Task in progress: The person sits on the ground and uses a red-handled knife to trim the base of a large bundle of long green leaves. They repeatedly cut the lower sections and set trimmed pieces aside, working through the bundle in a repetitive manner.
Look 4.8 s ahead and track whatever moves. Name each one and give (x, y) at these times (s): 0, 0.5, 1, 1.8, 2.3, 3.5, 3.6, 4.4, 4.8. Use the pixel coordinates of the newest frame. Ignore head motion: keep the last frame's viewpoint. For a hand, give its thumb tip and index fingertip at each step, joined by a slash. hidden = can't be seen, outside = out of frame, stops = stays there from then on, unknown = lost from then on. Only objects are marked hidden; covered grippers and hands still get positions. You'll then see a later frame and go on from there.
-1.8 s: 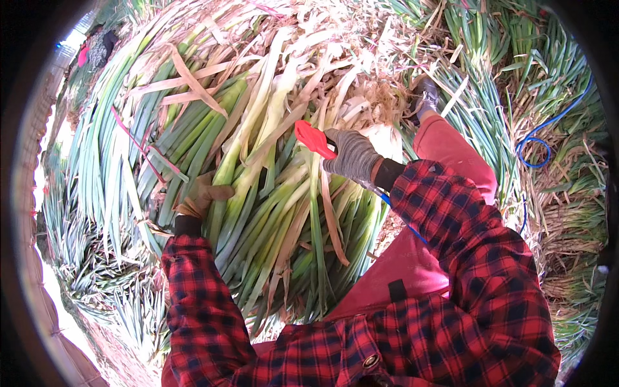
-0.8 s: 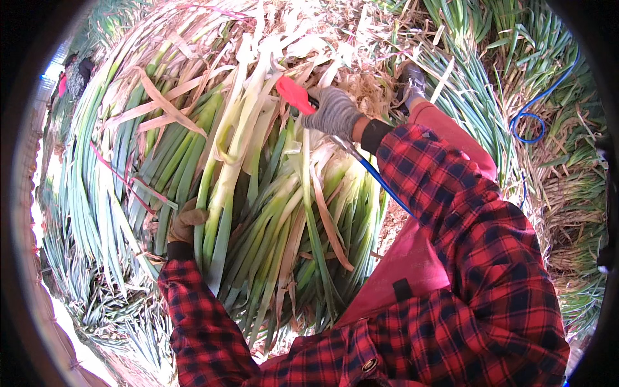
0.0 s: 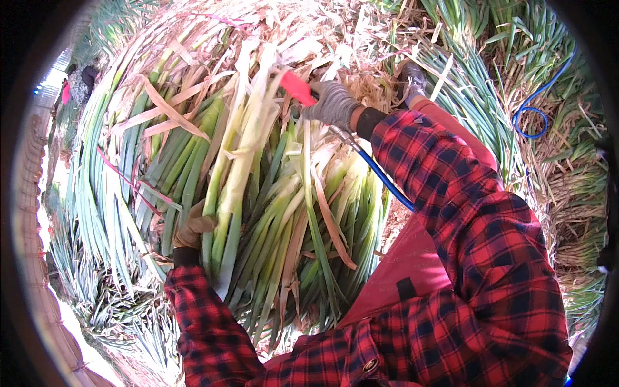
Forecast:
red air blow gun with blue hose: (298, 88) (325, 133) (324, 147) (300, 227) (346, 251) (301, 126) (301, 121) (296, 88) (321, 80)
pair of long green onions: (232, 164) (293, 193) (282, 206) stops
long green onion: hidden (214, 117) (214, 124) (238, 179) (244, 182) (246, 175) (247, 175) (247, 176) (258, 169)
left hand: (211, 222)/(221, 199) (271, 253)/(253, 236) (213, 154)/(192, 124) (250, 220)/(219, 191) (256, 218)/(226, 192) (257, 217)/(230, 197) (258, 217)/(230, 197) (257, 218)/(229, 200) (260, 219)/(235, 201)
right hand: (303, 112)/(308, 96) (336, 165)/(334, 141) (339, 178)/(333, 154) (320, 249)/(308, 228) (364, 273)/(351, 251) (312, 157)/(314, 136) (312, 149)/(315, 129) (305, 108)/(310, 94) (319, 109)/(326, 99)

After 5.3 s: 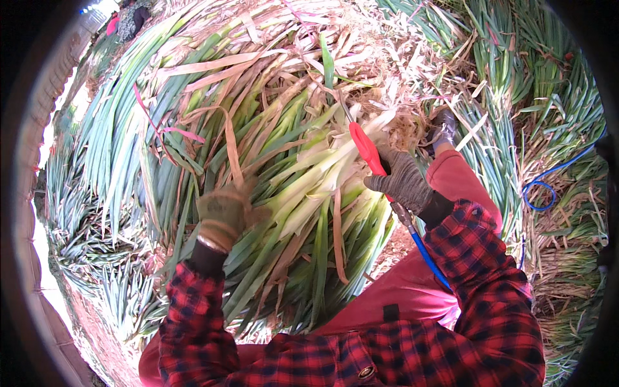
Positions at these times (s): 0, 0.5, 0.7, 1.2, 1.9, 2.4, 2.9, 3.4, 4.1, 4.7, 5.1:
red air blow gun with blue hose: (366, 148) (342, 163) (348, 163) (321, 181) (332, 157) (350, 147) (356, 130) (369, 133) (348, 156) (335, 173) (340, 171)
long green onion: hidden (243, 120) (250, 132) (268, 155) (272, 149) (278, 146) (273, 146) (292, 157) hidden hidden hidden
long green onion: hidden hidden hidden hidden (301, 113) (301, 113) (301, 113) (301, 113) (308, 81) (311, 13) outside
left hand: (263, 209)/(251, 177) (249, 137)/(234, 128) (250, 154)/(237, 154) (256, 175)/(242, 159) (251, 170)/(241, 164) (251, 170)/(241, 161) (249, 175)/(237, 168) (255, 183)/(247, 186) (328, 112)/(302, 86) (253, 37)/(233, 24) outside
right hand: (364, 182)/(365, 158) (348, 197)/(350, 171) (351, 196)/(353, 172) (322, 214)/(330, 202) (326, 186)/(341, 185) (335, 173)/(348, 176) (356, 147)/(366, 151) (360, 156)/(368, 156) (359, 189)/(368, 175) (335, 205)/(345, 192) (336, 204)/(346, 192)

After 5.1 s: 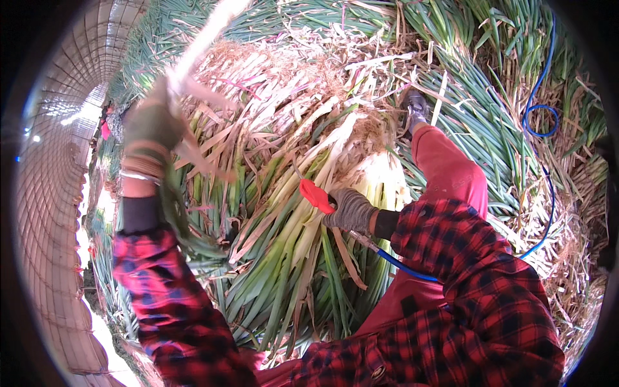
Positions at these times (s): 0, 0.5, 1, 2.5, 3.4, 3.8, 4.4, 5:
red air blow gun with blue hose: (316, 195) (313, 207) (297, 223) (291, 154) (309, 217) (311, 219) (311, 209) (315, 166)
long green onion: (166, 102) (248, 217) (241, 235) (250, 226) (253, 233) (257, 232) (258, 232) (264, 225)
left hand: (174, 111)/(170, 88) (257, 242)/(245, 234) (248, 241)/(247, 238) (240, 244)/(248, 242) (265, 247)/(252, 242) (269, 248)/(253, 241) stops
right hand: (321, 224)/(331, 210) (325, 231)/(332, 216) (308, 254)/(313, 241) (295, 174)/(303, 167) (318, 243)/(324, 231) (319, 253)/(323, 238) (320, 229)/(329, 216) (320, 186)/(334, 176)

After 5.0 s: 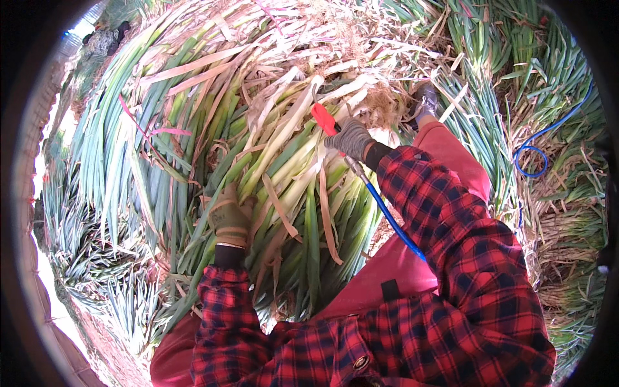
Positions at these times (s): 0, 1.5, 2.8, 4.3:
red air blow gun with blue hose: (324, 120) (311, 161) (312, 177) (344, 122)
long green onion: (256, 166) (251, 151) hidden hidden
long green onion: hidden (157, 88) (252, 158) (258, 156)
left hand: (249, 199)/(234, 183) (158, 118)/(155, 104) (249, 187)/(230, 178) (232, 189)/(227, 178)
right hand: (324, 143)/(339, 137) (320, 193)/(318, 168) (320, 213)/(323, 196) (332, 141)/(343, 144)

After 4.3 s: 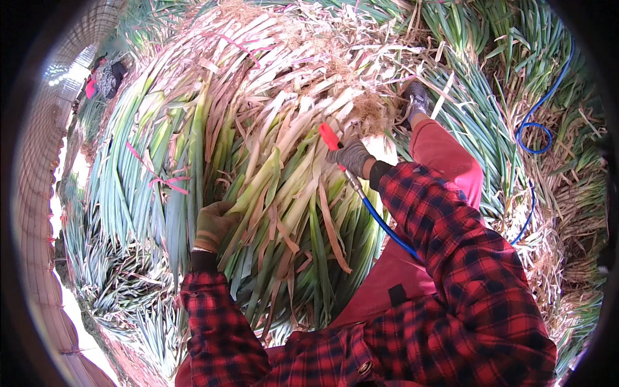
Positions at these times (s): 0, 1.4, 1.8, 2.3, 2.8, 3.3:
red air blow gun with blue hose: (330, 138) (286, 268) (294, 228) (328, 140) (300, 177) (305, 181)
long green onion: (256, 184) (249, 200) (255, 183) (250, 193) (254, 199) (254, 199)
long green onion: (198, 121) (198, 121) (198, 121) (198, 121) (179, 136) (193, 206)
left hand: (236, 218)/(231, 209) (226, 208)/(228, 209) (237, 218)/(229, 213) (230, 220)/(223, 219) (191, 165)/(177, 153) (221, 229)/(220, 217)
right hand: (321, 159)/(334, 159) (305, 278)/(305, 261) (308, 244)/(313, 228) (326, 163)/(333, 158) (308, 204)/(313, 187) (312, 209)/(319, 196)

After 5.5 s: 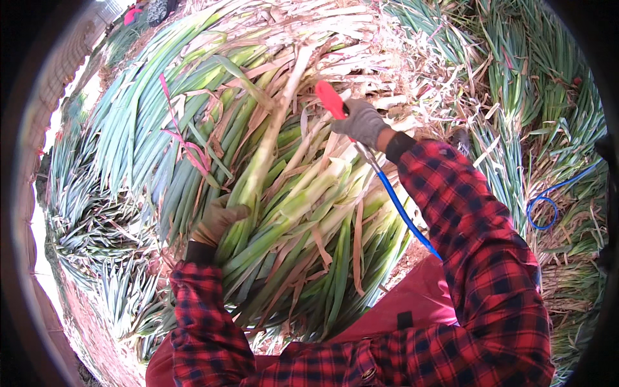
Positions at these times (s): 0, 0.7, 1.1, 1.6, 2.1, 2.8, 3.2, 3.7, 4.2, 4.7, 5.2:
red air blow gun with blue hose: (331, 101) (347, 209) (365, 199) (370, 178) (346, 179) (362, 121) (373, 124) (358, 150) (353, 159) (363, 156) (355, 163)
long green onion: (256, 174) (324, 194) stops
long green onion: hidden (196, 89) (214, 63) (280, 140) (284, 171) (288, 164) (289, 170) (280, 175) stops
long green onion: hidden hidden hidden hidden hidden hidden hidden (246, 101) (250, 100) (267, 130) (261, 126)
left hand: (242, 213)/(245, 200) (221, 115)/(210, 108) (229, 76)/(219, 56) (261, 180)/(261, 162) (270, 199)/(263, 191) (266, 200)/(259, 192) (269, 199)/(265, 195) (261, 125)/(248, 108) (252, 117)/(241, 101) (253, 149)/(243, 128) (232, 118)/(212, 93)
right hand: (327, 131)/(338, 119) (362, 236)/(354, 201) (374, 226)/(366, 190) (375, 211)/(378, 191) (348, 218)/(355, 208) (360, 145)/(370, 145) (364, 151)/(373, 153) (363, 182)/(371, 166) (364, 191)/(368, 173) (371, 190)/(375, 171) (365, 197)/(366, 171)

